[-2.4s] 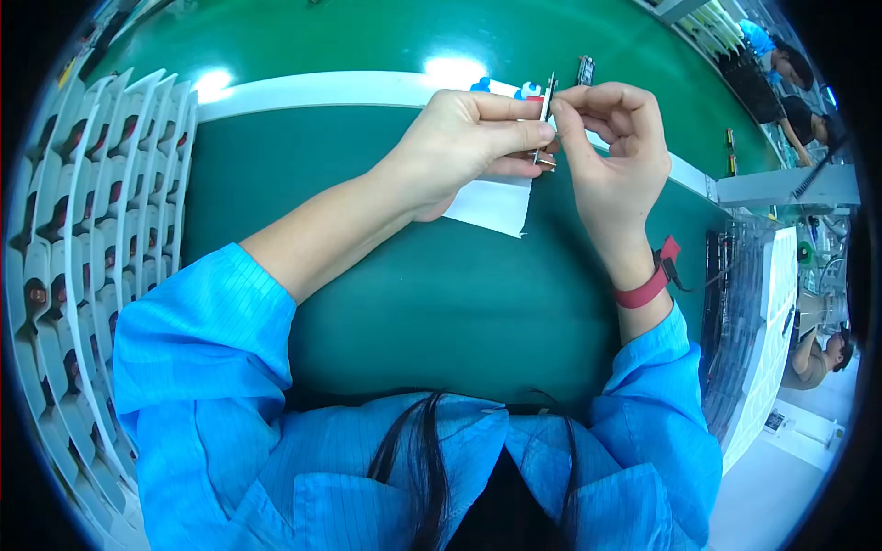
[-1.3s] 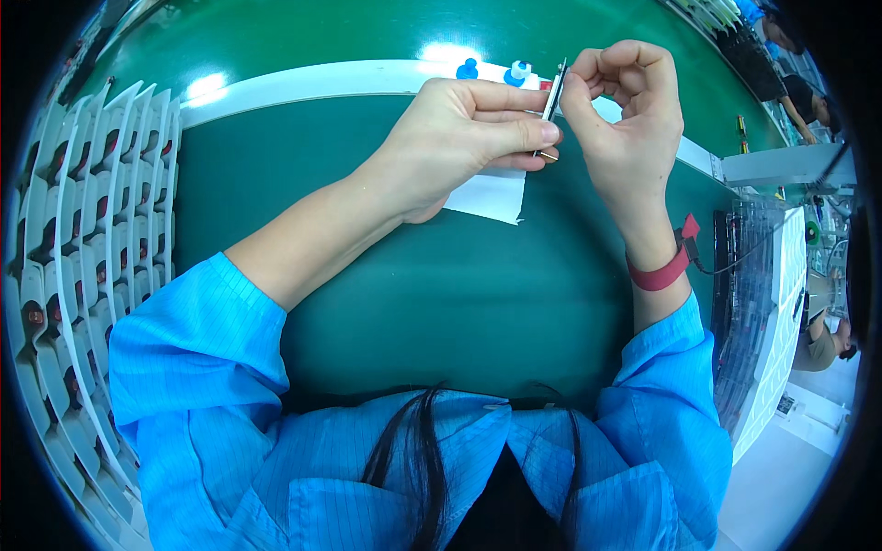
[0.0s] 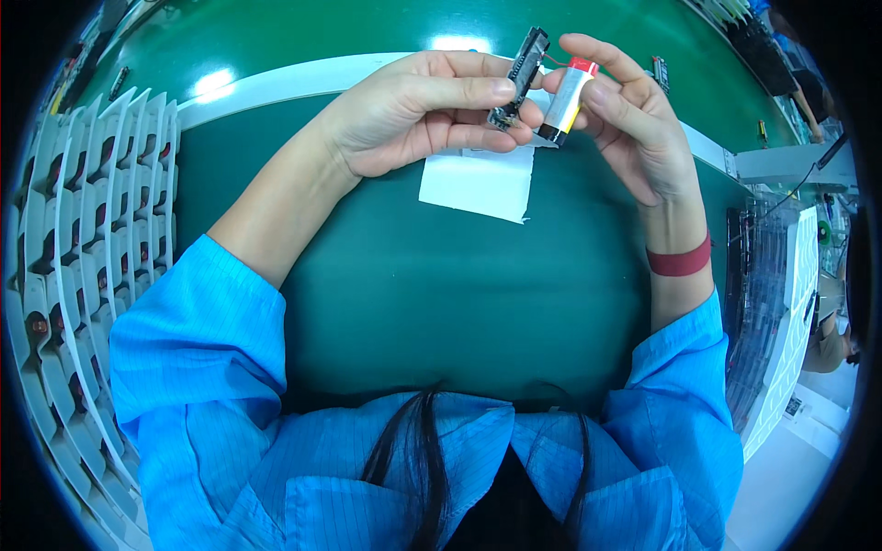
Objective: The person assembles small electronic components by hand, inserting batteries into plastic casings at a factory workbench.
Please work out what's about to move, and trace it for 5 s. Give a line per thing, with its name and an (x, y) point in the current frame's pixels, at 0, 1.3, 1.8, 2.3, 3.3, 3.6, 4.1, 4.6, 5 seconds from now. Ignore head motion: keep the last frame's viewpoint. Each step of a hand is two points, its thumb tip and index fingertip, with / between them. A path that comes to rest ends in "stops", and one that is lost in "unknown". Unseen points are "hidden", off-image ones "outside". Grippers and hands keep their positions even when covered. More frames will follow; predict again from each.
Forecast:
black circuit board with red-capped battery: (549, 92) (542, 95) outside (464, 2) (558, 23) stops
black circuit board with red-capped battery: hidden hidden hidden (829, 319) (609, 126) (546, 64) (448, 137) (463, 119) (478, 30)
left hand: (506, 78)/(540, 82) (541, 138)/(548, 112) (464, 7)/outside (450, 1)/outside (638, 105)/(611, 116) (520, 32)/(536, 88) (451, 90)/(471, 98) (416, 100)/(437, 92) (443, 22)/(465, 18)
right hand: (594, 80)/(559, 44) (576, 82)/(564, 58) (613, 78)/(599, 72) (823, 333)/(823, 326) (632, 133)/(629, 89) (543, 67)/(529, 10) (477, 182)/(467, 157) (487, 105)/(479, 79) (518, 155)/(510, 142)

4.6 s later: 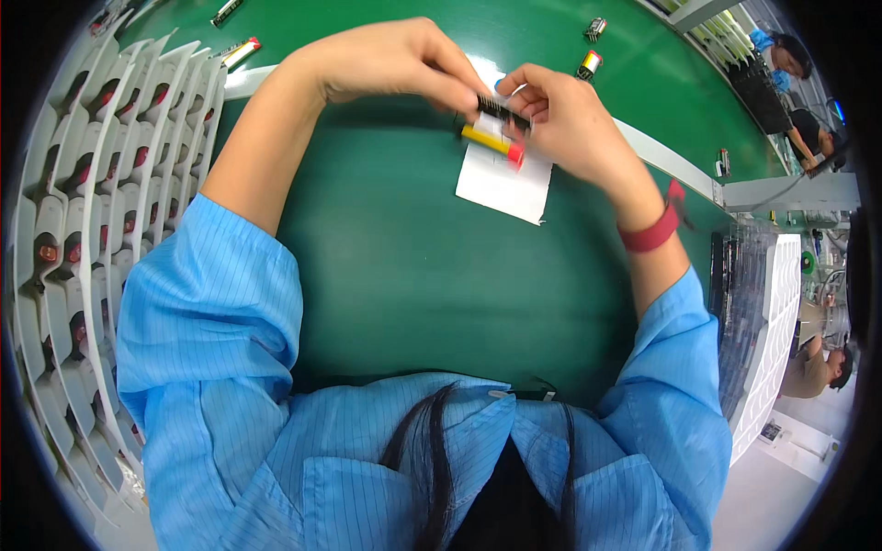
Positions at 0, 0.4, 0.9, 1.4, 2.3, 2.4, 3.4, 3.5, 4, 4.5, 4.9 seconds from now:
black circuit board with red-capped battery: (498, 129) (519, 55) (539, 89) (541, 97) (547, 100) (546, 97) (548, 145) (557, 135) (556, 107) (565, 123) (570, 131)
narrow white adhesive strip: hidden (522, 155) (538, 95) (550, 91) (548, 97) (547, 95) (557, 137) (563, 124) (557, 95) (569, 105) (576, 116)
left hand: (466, 107)/(480, 103) (493, 45)/(507, 43) (522, 73)/(527, 77) (520, 70)/(533, 86) (528, 81)/(540, 92) (528, 82)/(539, 92) (550, 116)/(568, 133) (559, 120)/(574, 132) (561, 109)/(565, 99) (571, 119)/(579, 120) (563, 102)/(585, 128)
right hand: (517, 121)/(512, 98) (544, 164)/(541, 152) (563, 108)/(575, 83) (585, 90)/(591, 74) (578, 93)/(593, 87) (575, 93)/(592, 87) (593, 115)/(589, 85) (584, 107)/(583, 81) (576, 79)/(591, 79) (588, 89)/(605, 80) (601, 102)/(618, 107)

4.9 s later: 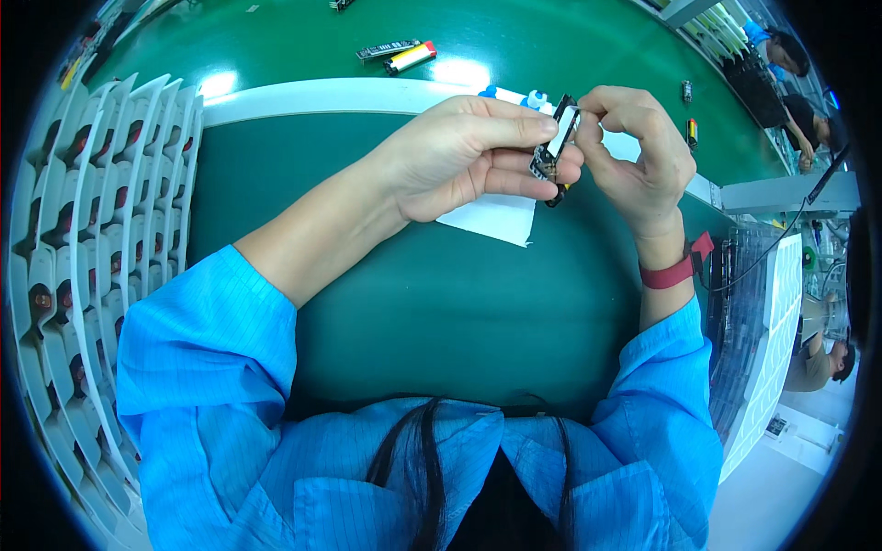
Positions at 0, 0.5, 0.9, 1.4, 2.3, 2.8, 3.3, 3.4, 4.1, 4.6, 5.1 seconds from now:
black circuit board with red-capped battery: (555, 147) (550, 122) (546, 128) (548, 126) (551, 126) (551, 132) (570, 173) (575, 160) (657, 100) stops
black circuit board with red-capped battery: (400, 55) (400, 55) (400, 55) (400, 55) (400, 55) (400, 55) (400, 55) (400, 55) (585, 96) (498, 153) (483, 302)
blue pin magnet: (488, 92) (488, 92) (488, 92) (488, 92) (488, 92) (488, 92) (488, 92) (488, 92) hidden hidden (627, 156)
blue pin magnet with white top: (533, 101) (533, 101) (533, 101) (533, 101) (533, 101) (533, 101) (533, 101) (533, 101) (533, 101) (533, 101) (635, 153)
left hand: (547, 116)/(572, 143) (530, 107)/(564, 113) (521, 107)/(546, 113) (542, 131)/(547, 114) (545, 136)/(554, 116) (544, 146)/(553, 123) (545, 195)/(557, 168) (549, 179)/(564, 145) (574, 77)/(565, 62) (482, 113)/(488, 123) (485, 276)/(485, 272)
right hand: (589, 113)/(607, 119) (603, 104)/(589, 72) (585, 122)/(571, 88) (566, 112)/(578, 88) (564, 108)/(588, 99) (563, 112)/(595, 114) (575, 176)/(593, 140) (580, 163)/(598, 130) (554, 139)/(554, 132) (537, 112)/(548, 92) (622, 152)/(626, 149)

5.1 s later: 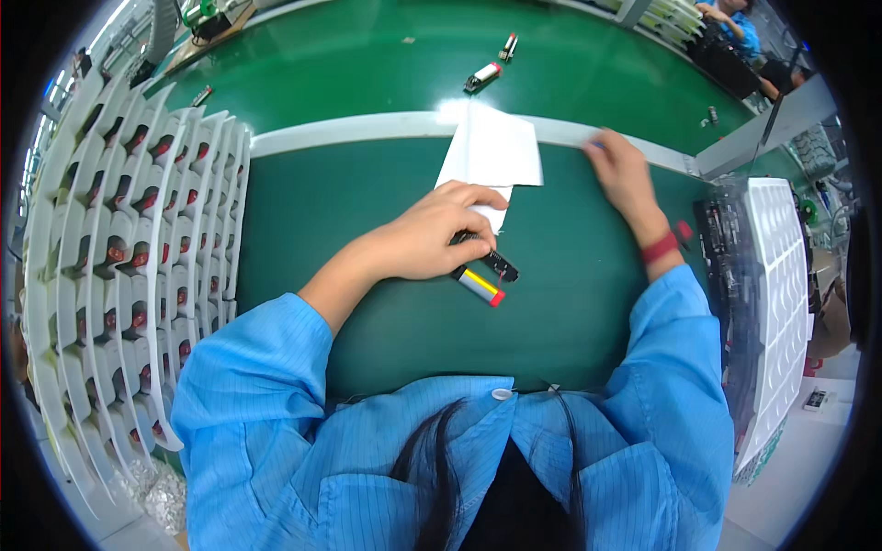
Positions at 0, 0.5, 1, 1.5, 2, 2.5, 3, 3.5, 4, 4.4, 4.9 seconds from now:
black circuit board with red-capped battery: (484, 273) (375, 149) (382, 149) (371, 164) stops
short white backing sheet: (489, 158) (479, 217) (651, 379) hidden hidden hidden hidden hidden hidden hidden hidden
blue pin magnet: (591, 146) (647, 167) stops
blue pin magnet with white top: (598, 142) (654, 178) stops
long white sheet of adhesive strips: hidden hidden hidden hidden hidden hidden hidden hidden hidden outside (589, 106)
left hand: (484, 253)/(484, 252) (348, 142)/(350, 129) (358, 152)/(357, 135) unknown
right hand: (589, 144)/(593, 142) (471, 243)/(477, 213) (646, 376)/(655, 371) (618, 421)/(612, 401) unknown

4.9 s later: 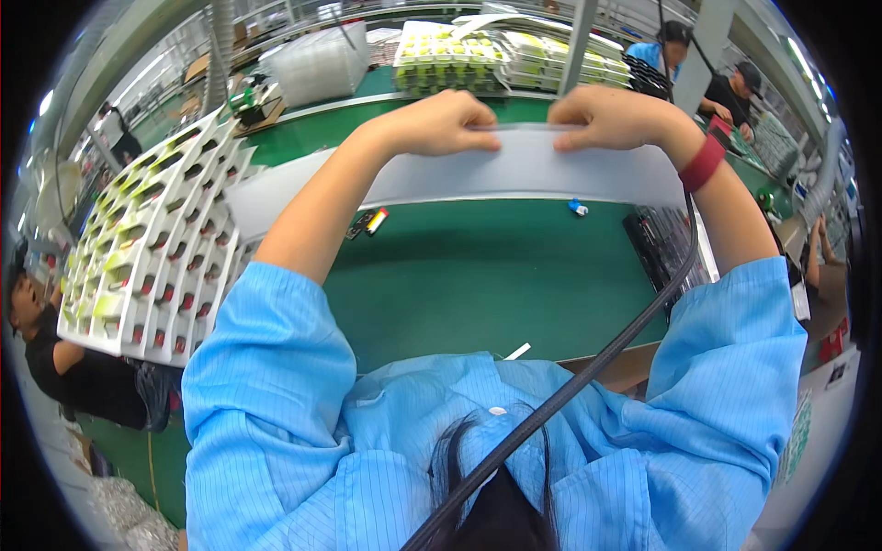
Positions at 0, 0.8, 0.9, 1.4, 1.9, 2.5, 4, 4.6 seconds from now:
blue pin magnet: (573, 205) (573, 205) (573, 205) (573, 205) (573, 205) (573, 208) (450, 183) (442, 187)
blue pin magnet with white top: (580, 211) (580, 211) (580, 211) (580, 211) (580, 211) (580, 211) (458, 184) (531, 179)
long white sheet of adhesive strips: (496, 163) (483, 265) (483, 273) (445, 281) (416, 230) (455, 215) (440, 215) (467, 216)
torn piece of white adhesive strip sheet: hidden hidden hidden (556, 295) (563, 291) (593, 270) stops
left hand: (493, 147)/(476, 139) (491, 243)/(481, 243) (493, 247)/(480, 250) (491, 249)/(471, 263) (497, 194)/(484, 197) (567, 197)/(574, 189) (481, 242)/(483, 212) (476, 239)/(479, 208)
right hand: (557, 131)/(558, 117) (522, 258)/(529, 244) (516, 260)/(523, 248) (498, 266)/(504, 257) (550, 271)/(554, 248) (573, 215)/(584, 209) (447, 189)/(453, 184) (516, 181)/(533, 183)

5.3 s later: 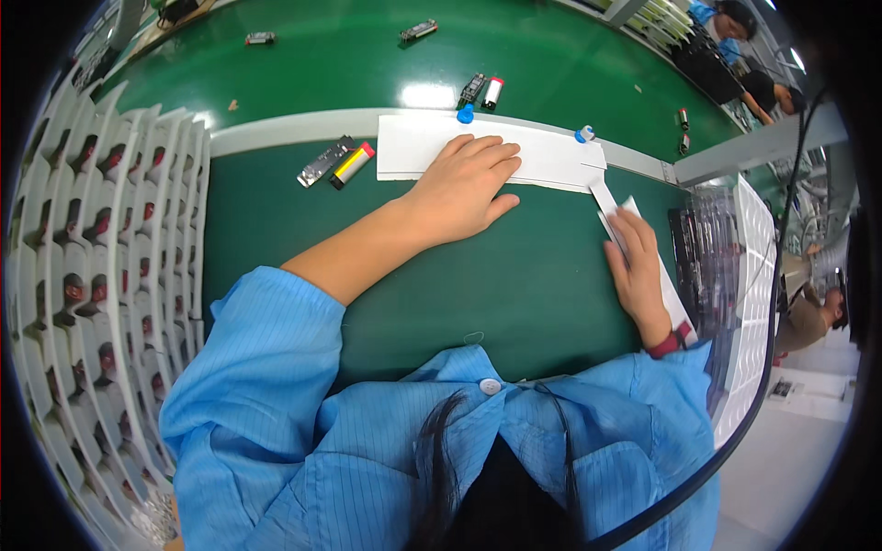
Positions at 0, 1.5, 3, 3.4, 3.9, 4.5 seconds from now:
black circuit board with red-capped battery: (482, 91) (558, 189) (550, 175) (548, 183) (555, 161) (552, 152)
torn piece of white adhesive strip sheet: (642, 255) (668, 175) stops
narrow white adhesive strip: hidden hidden (613, 108) (589, 130) (614, 124) (552, 143)
left hand: (512, 195)/(515, 159) (543, 173)/(553, 172) (540, 162)/(547, 160) (537, 166)/(540, 168) (540, 146)/(544, 142) (537, 132)/(540, 140)
right hand: (619, 242)/(621, 220) (622, 190)/(619, 178) (630, 126)/(644, 109) (590, 137)/(600, 104) (629, 119)/(638, 104) (576, 140)/(585, 137)

